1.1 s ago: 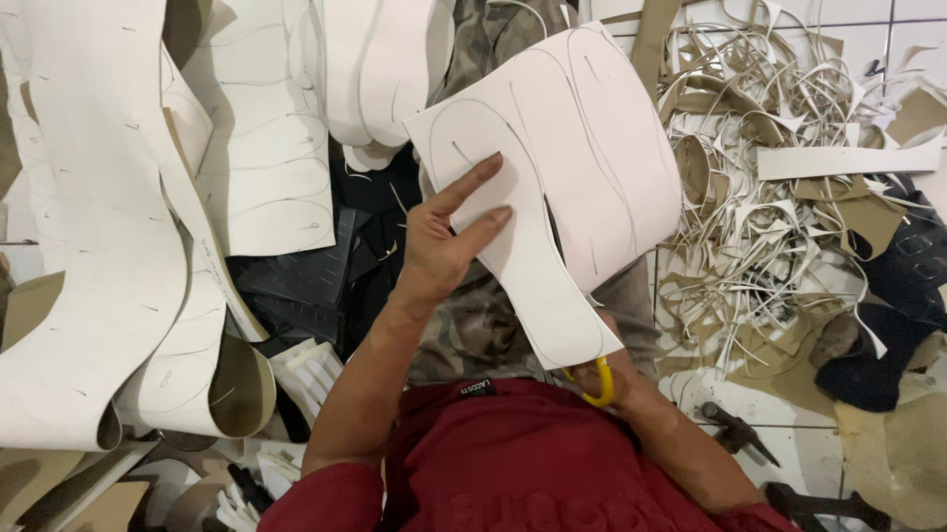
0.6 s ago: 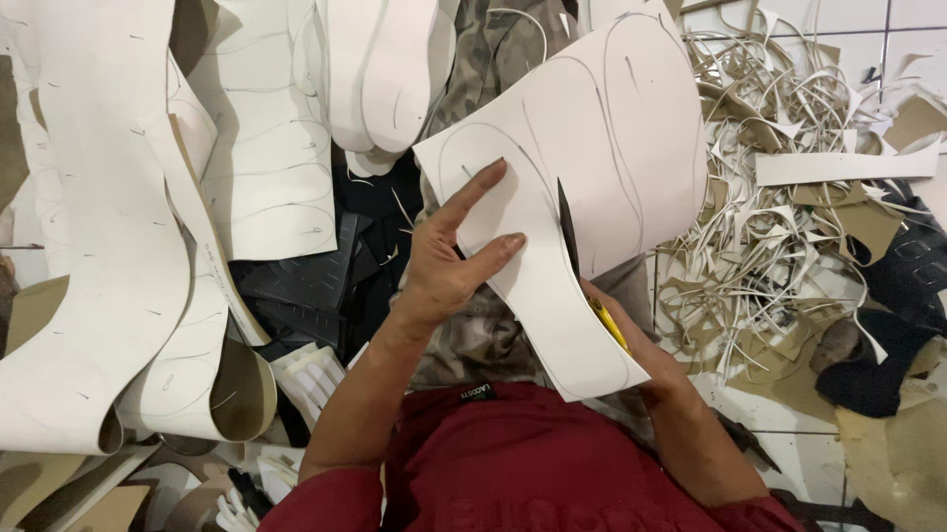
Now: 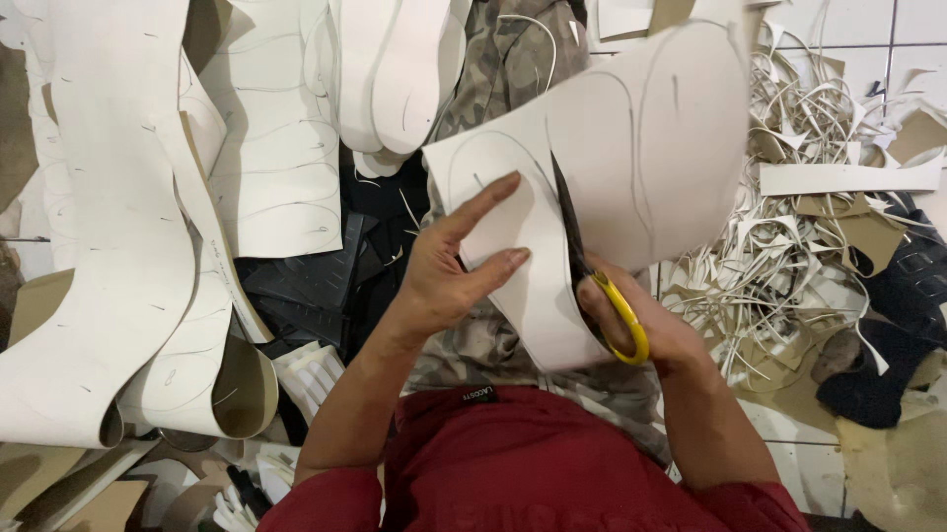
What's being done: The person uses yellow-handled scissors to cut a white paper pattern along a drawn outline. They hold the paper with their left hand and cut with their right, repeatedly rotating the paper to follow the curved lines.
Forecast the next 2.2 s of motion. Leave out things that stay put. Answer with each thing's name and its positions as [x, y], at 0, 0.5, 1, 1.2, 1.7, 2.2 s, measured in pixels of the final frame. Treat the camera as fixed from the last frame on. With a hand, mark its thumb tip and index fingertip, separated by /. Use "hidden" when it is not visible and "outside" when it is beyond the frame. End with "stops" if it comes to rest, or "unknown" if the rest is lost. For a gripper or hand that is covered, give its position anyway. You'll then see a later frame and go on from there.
yellow-handled scissors: [583, 266] [563, 227] [550, 258] [555, 250] [549, 300] [553, 303]
white insole pattern piece: [518, 244] [504, 247] [465, 180] [448, 159] [428, 145] [428, 141]
white sheet with traced outlines: [648, 148] [624, 139] [569, 175] stops
left hand: [526, 256]/[508, 176] [510, 254]/[499, 175] [480, 242]/[473, 210] [501, 256]/[483, 185] [496, 227]/[455, 154] [489, 231]/[455, 155]
right hand: [574, 277]/[552, 282] [541, 227]/[529, 253] [519, 279]/[531, 284] [532, 261]/[531, 273] [546, 318]/[528, 315] [548, 311]/[544, 325]

